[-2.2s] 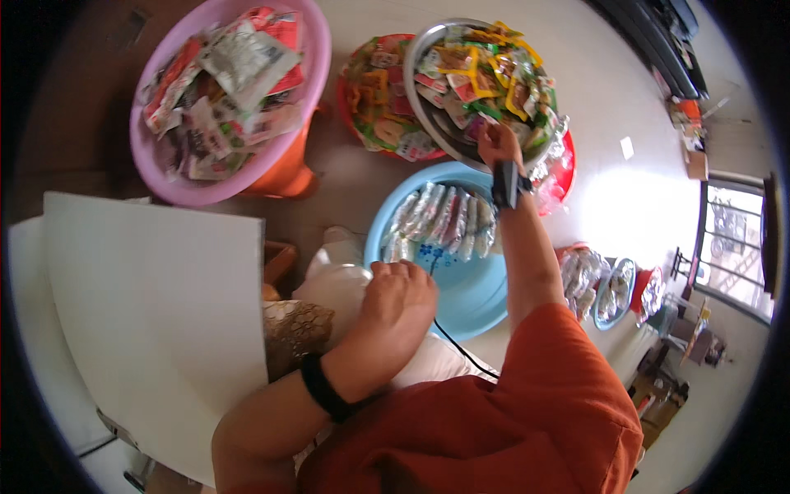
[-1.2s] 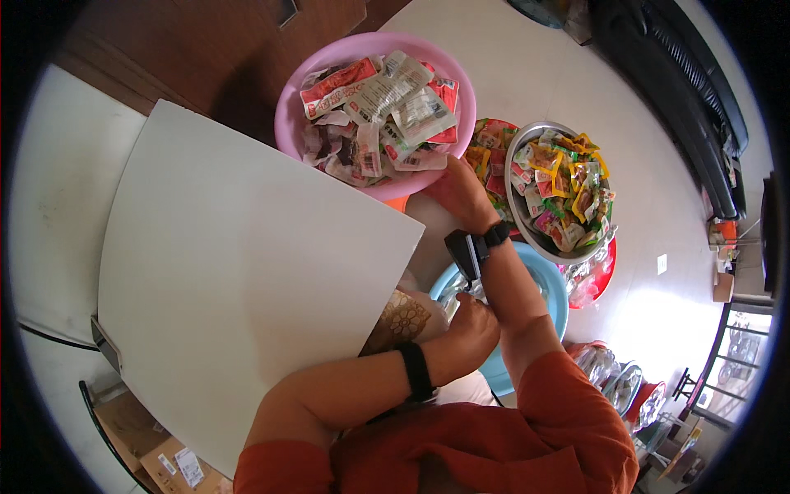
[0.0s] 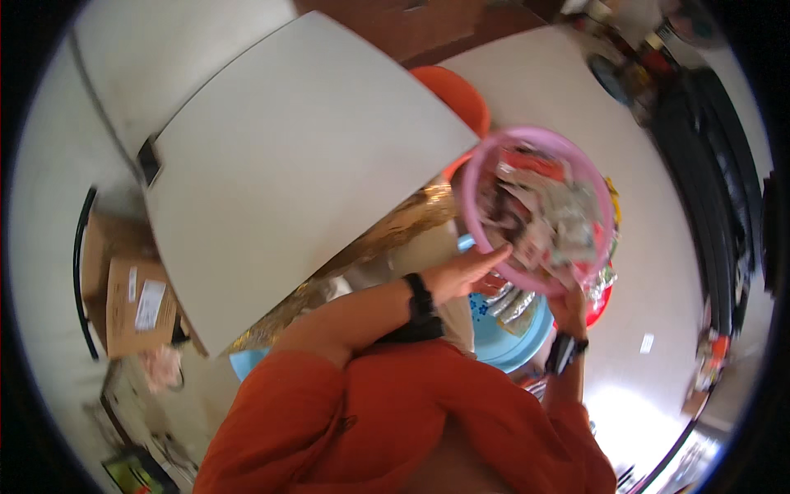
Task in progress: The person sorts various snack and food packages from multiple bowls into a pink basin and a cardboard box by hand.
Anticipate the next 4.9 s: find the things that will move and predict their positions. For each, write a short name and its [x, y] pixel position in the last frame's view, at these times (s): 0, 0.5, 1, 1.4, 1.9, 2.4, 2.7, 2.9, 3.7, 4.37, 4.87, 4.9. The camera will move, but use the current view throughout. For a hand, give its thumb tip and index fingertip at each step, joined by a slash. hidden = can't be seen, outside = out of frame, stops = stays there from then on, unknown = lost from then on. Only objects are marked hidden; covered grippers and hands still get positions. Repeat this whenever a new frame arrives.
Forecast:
pink plastic basin of snacks: [538, 210] [559, 245] [314, 192] [290, 92] [291, 61] [282, 62] stops
white and magenta snack pouch: [568, 207] [568, 207] [568, 207] [568, 207] [568, 207] [568, 207] [568, 207] [323, 18] [208, 196] [217, 244] stops
white and magenta snack pouch: [575, 245] [575, 245] [575, 245] [575, 245] [575, 245] [575, 245] [575, 245] [575, 245] [575, 245] [335, 17] outside outside
left hand: [507, 251]/[509, 264] [503, 296]/[510, 280] [305, 254]/[317, 242] [268, 295]/[232, 242] [312, 318]/[277, 290] stops
right hand: [552, 280]/[552, 264] [600, 326]/[601, 304] [441, 273]/[426, 247] [364, 101]/[360, 91] [358, 62]/[352, 57] [367, 83]/[365, 86] [336, 52]/[343, 52] [330, 7]/[334, 6] [216, 171]/[194, 154] [317, 41]/[333, 22] [357, 7]/outside [356, 2]/outside

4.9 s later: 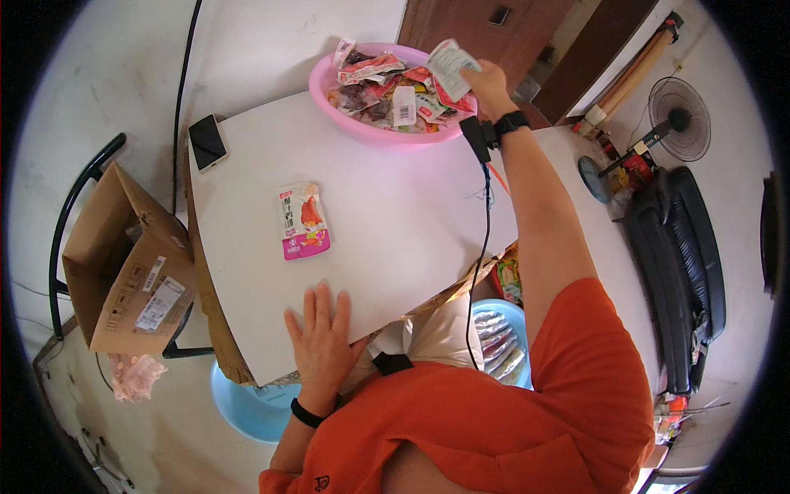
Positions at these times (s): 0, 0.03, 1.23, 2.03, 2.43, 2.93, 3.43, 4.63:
white and magenta snack pouch: [301, 221] [301, 221] [301, 221] [269, 210] [244, 211] [246, 225] stops
white and magenta snack pouch: [453, 68] [455, 63] [353, 207] [313, 208] [290, 211] stops
left hand: [367, 335]/[340, 297] [366, 335]/[338, 298] [344, 324]/[327, 278] [316, 254]/[299, 205] [297, 258]/[277, 207] [346, 302]/[337, 254] [351, 309]/[337, 260] [332, 301]/[337, 287]
right hand: [455, 75]/[461, 71] [460, 70]/[464, 67] [350, 225]/[339, 194] [310, 224]/[300, 194] [283, 215]/[280, 192] [387, 131]/[385, 131] [394, 98]/[403, 88] [391, 227]/[380, 212]

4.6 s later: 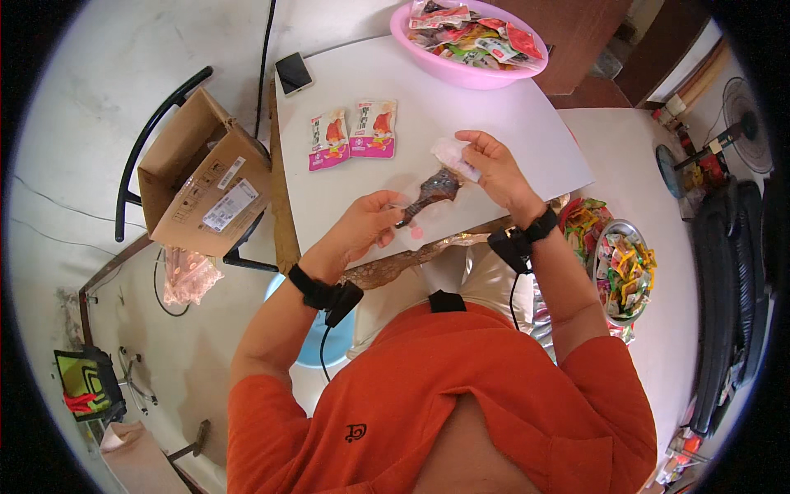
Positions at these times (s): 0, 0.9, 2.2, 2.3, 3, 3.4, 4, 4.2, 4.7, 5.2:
white and magenta snack pouch: [328, 138] [328, 138] [328, 138] [328, 138] [328, 138] [327, 128] [330, 158] stops
clear packet of dark meat: [434, 189] [318, 87] [325, 84] stops
clear packet of dark meat: hidden hidden [372, 46] [364, 47] [350, 79] stops
open cardboard box: [204, 175] [204, 175] [204, 175] [204, 175] [204, 175] [204, 175] [204, 175] [193, 176] [197, 181] [208, 199]
clear plastic bag: hidden hidden hidden hidden hidden hidden hidden hidden [194, 196] [190, 212]
left hand: [400, 210]/[407, 200] [315, 100]/[306, 96] [328, 45]/[333, 39] [324, 51]/[327, 43] [342, 111]/[338, 98] [371, 171]/[368, 132] [352, 173]/[339, 128] [222, 176]/[205, 152] [225, 232]/[223, 230] [252, 251]/[242, 235]
right hand: [465, 151]/[457, 137] [453, 175]/[451, 171] [449, 177]/[447, 172] [448, 177]/[446, 172] [452, 174]/[450, 171] [455, 171]/[453, 168] [464, 170]/[461, 166] [465, 169]/[462, 166] [426, 155]/[421, 148] [217, 191]/[204, 178]

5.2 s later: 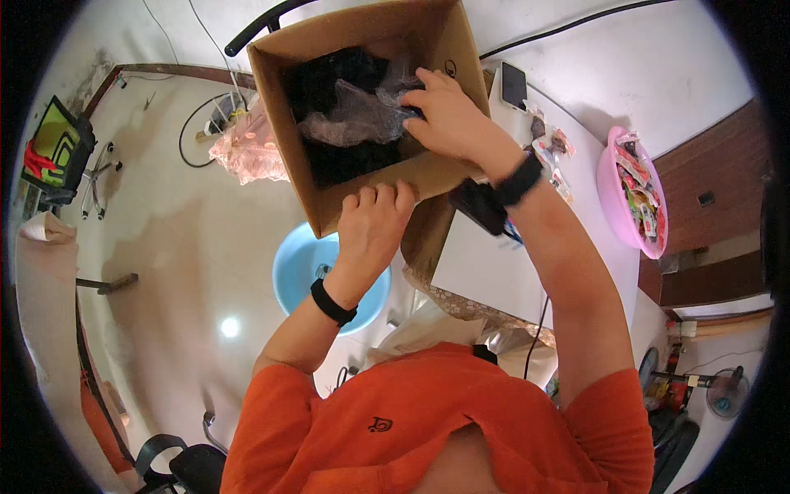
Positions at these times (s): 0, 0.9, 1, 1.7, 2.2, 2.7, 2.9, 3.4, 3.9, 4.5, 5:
open cardboard box: [368, 111] [365, 82] [384, 90] stops
clear plastic bag: [360, 111] [566, 198] [570, 205] [585, 266] [592, 304] [586, 299] [584, 300] [570, 308] [557, 295] [606, 307] [606, 307]
left hand: [388, 206]/[396, 185] [396, 110]/[407, 69] [415, 114]/[425, 69] [573, 180]/[557, 178] [615, 225]/[601, 218] [596, 216]/[585, 205] [567, 264]/[567, 256] [564, 252]/[560, 258] [540, 221]/[539, 231] [634, 351]/[654, 342] [547, 398]/[563, 391]
right hand: [410, 124]/[404, 98] [614, 199]/[615, 182] [616, 210]/[617, 193] [618, 311]/[628, 300] [614, 344]/[608, 335] [604, 341]/[596, 344] [601, 339]/[593, 342] [592, 339]/[581, 342] [587, 330]/[580, 336] [611, 361]/[606, 354] [530, 440]/[525, 439]

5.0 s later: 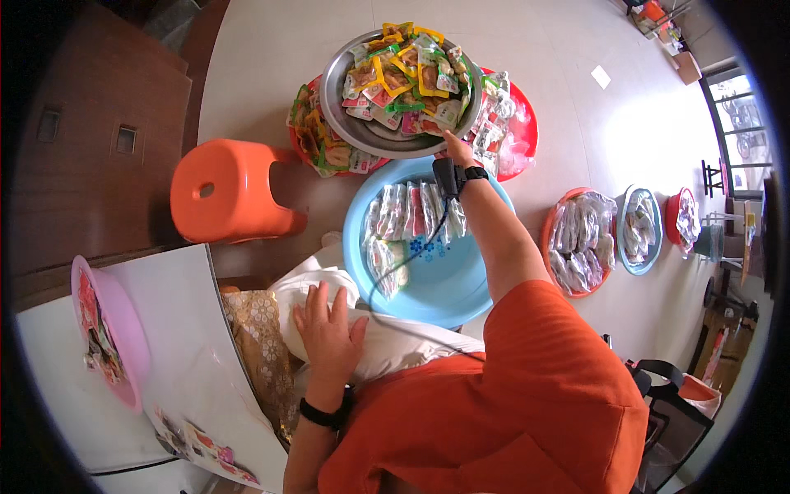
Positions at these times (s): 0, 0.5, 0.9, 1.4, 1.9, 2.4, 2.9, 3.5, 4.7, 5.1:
steel bowl of snack packets: [401, 93] [376, 96] [374, 92] [234, 118] [177, 185] [176, 188] [171, 195] [178, 183] stops
left hand: [358, 318]/[338, 289] [356, 311]/[343, 309] [362, 302]/[349, 305] [358, 296]/[347, 293] [353, 311]/[342, 319] [346, 320]/[336, 318] [346, 322]/[335, 318] [363, 319]/[348, 322] [364, 316]/[349, 313] [370, 327]/[355, 313]
right hand: [438, 133]/[438, 135] [409, 122]/[401, 124] [417, 118]/[408, 124] [299, 120]/[280, 122] [222, 219]/[216, 225] [238, 200]/[244, 172] [207, 191]/[203, 178] [339, 144]/[353, 141] [303, 187]/[315, 187] [371, 136]/[387, 127]

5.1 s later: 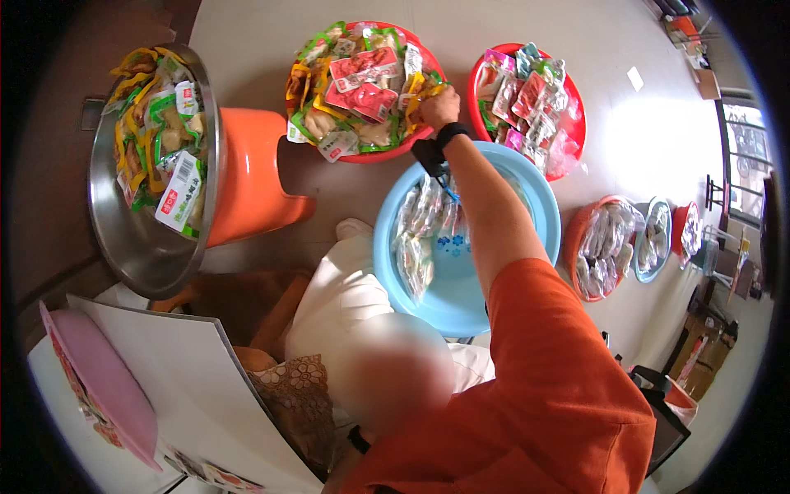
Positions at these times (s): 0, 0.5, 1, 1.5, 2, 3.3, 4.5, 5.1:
left hand: [433, 362]/[418, 349] [441, 357]/[423, 345] [441, 355]/[425, 345] [441, 353]/[424, 342] [440, 351]/[425, 340] [450, 354]/[438, 345] stops
right hand: [416, 101]/[435, 92] [432, 131]/[435, 128] [361, 167]/[363, 155] [344, 162]/[345, 163] [320, 138]/[322, 141] [378, 158]/[381, 157] [371, 108]/[375, 102] [414, 126]/[411, 106]

